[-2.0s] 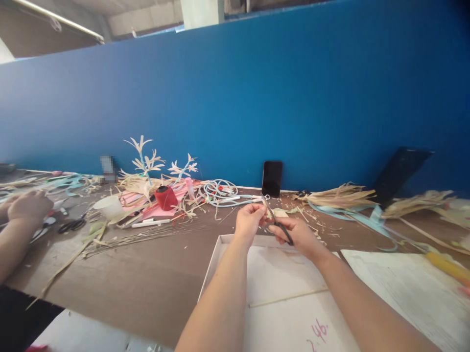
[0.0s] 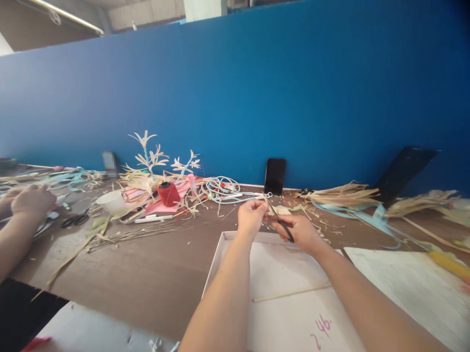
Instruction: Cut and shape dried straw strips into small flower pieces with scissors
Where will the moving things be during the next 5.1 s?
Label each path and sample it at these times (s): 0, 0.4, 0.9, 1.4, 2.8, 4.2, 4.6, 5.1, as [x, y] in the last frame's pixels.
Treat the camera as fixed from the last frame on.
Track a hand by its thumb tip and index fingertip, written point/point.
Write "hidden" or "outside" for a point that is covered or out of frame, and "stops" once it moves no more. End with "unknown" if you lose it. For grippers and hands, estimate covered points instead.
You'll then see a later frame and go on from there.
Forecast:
black-handled scissors: [280, 222] [281, 221] [280, 222] [281, 220] [282, 222] [304, 208] [316, 211] [314, 223]
right hand: [272, 223]/[267, 220] [273, 224]/[268, 218] [273, 224]/[267, 219] [273, 221]/[269, 217] [276, 226]/[268, 218] [298, 215]/[308, 212] [314, 217]/[320, 216] [321, 226]/[319, 226]

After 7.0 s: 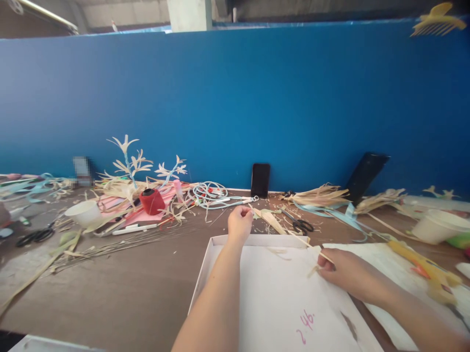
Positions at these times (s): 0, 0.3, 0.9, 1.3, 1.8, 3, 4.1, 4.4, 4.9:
thin wooden stick: [311, 247] [307, 247] [271, 234] [277, 212] [277, 214] [268, 215] stops
small trimmed straw piece: [250, 207] [251, 208] [244, 204] [243, 205] [249, 206] [265, 213] stops
left hand: [251, 212]/[252, 212] [251, 212]/[252, 212] [243, 207]/[244, 206] [242, 207]/[243, 206] [252, 206]/[251, 207] [266, 214]/[261, 215] [263, 217]/[262, 220] stops
right hand: [325, 268]/[323, 268] [319, 266]/[320, 270] [281, 252]/[280, 257] [273, 230]/[274, 231] [273, 202]/[266, 200] [270, 216]/[263, 210] [265, 216]/[259, 214] stops

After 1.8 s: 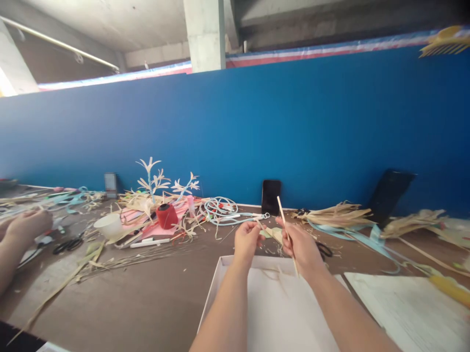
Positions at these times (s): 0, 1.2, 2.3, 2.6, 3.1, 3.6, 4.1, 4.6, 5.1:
thin wooden stick: [288, 236] [277, 236] stops
small trimmed straw piece: [259, 225] [276, 234] [274, 234] [275, 235] [273, 235] stops
left hand: [262, 224]/[261, 225] [277, 235]/[272, 235] [274, 237]/[273, 240] [276, 237]/[276, 241] [273, 236]/[273, 240] [269, 237]/[271, 240] [268, 227]/[272, 236] [273, 235]/[276, 240] [272, 232]/[274, 241]
right hand: [284, 222]/[276, 219] [281, 237]/[273, 230] [276, 237]/[270, 233] [277, 236]/[271, 231] stops

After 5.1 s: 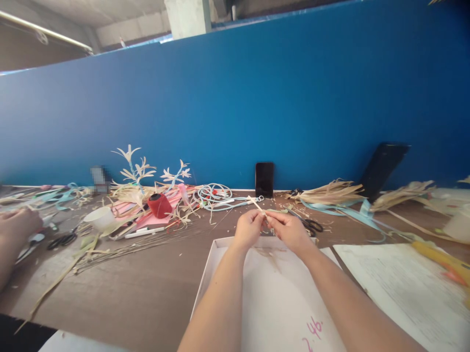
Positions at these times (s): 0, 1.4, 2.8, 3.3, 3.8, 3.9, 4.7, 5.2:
thin wooden stick: [266, 216] [271, 212] [278, 212] [277, 212] [277, 212] [278, 211] [281, 211] [283, 211]
small trimmed straw piece: [264, 213] [267, 213] [264, 250] [263, 251] hidden hidden hidden hidden
left hand: [264, 213]/[266, 222] [261, 214]/[264, 221] [256, 250]/[264, 251] [253, 256]/[261, 256] [265, 235]/[263, 234] [265, 227]/[262, 226] [303, 278]/[305, 277] [314, 295]/[312, 293]
right hand: [269, 218]/[263, 211] [275, 215]/[269, 207] [280, 215]/[275, 209] [278, 215]/[275, 210] [279, 215]/[275, 209] [280, 214]/[276, 208] [281, 211]/[278, 207] [282, 211]/[279, 206]

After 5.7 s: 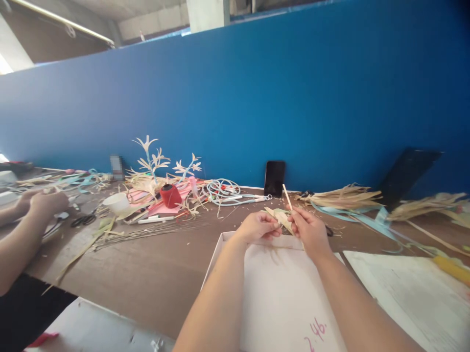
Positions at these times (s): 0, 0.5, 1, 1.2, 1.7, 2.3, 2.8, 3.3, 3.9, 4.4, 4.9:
thin wooden stick: [292, 211] [291, 220] [289, 221] [289, 221] [288, 220] [287, 221] [286, 222] [286, 222] [286, 222] [280, 222] [281, 222]
short pale straw strip: [280, 224] [280, 218] [280, 217] [279, 217] [278, 216] [278, 215] [277, 216] [277, 216] [277, 215] [274, 210] [272, 211]
left hand: [280, 224]/[275, 225] [277, 218]/[274, 218] [278, 218]/[274, 217] [280, 220]/[277, 216] [277, 216]/[274, 219] [276, 219]/[274, 214] [271, 217]/[271, 214] [272, 219]/[271, 213] [272, 215]/[272, 216] [274, 215]/[273, 214] [274, 217]/[276, 220]
right hand: [290, 211]/[287, 206] [290, 214]/[282, 207] [288, 215]/[280, 210] [288, 215]/[281, 210] [286, 214]/[281, 211] [285, 214]/[281, 211] [284, 214]/[279, 212] [283, 214]/[280, 215] [284, 215]/[279, 208] [279, 218]/[273, 211] [277, 218]/[272, 211]

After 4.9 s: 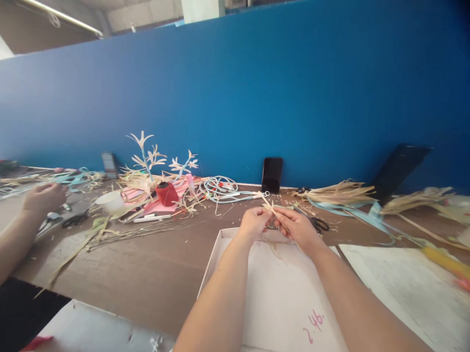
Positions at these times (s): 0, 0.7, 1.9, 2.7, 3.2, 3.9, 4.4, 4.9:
black-handled scissors: [315, 221] [315, 221] [315, 221] [315, 221] [315, 221] hidden hidden [319, 193]
thin wooden stick: [280, 218] [291, 215] [293, 216] [289, 216] [294, 207] [299, 207] stops
left hand: [272, 213]/[274, 216] [270, 215]/[269, 220] [274, 216]/[275, 214] [271, 204]/[270, 208] [268, 203]/[266, 206] [263, 203]/[262, 206] stops
right hand: [276, 213]/[271, 208] [288, 207]/[284, 200] [281, 212]/[281, 215] [276, 216]/[277, 219] [288, 203]/[283, 202] unknown

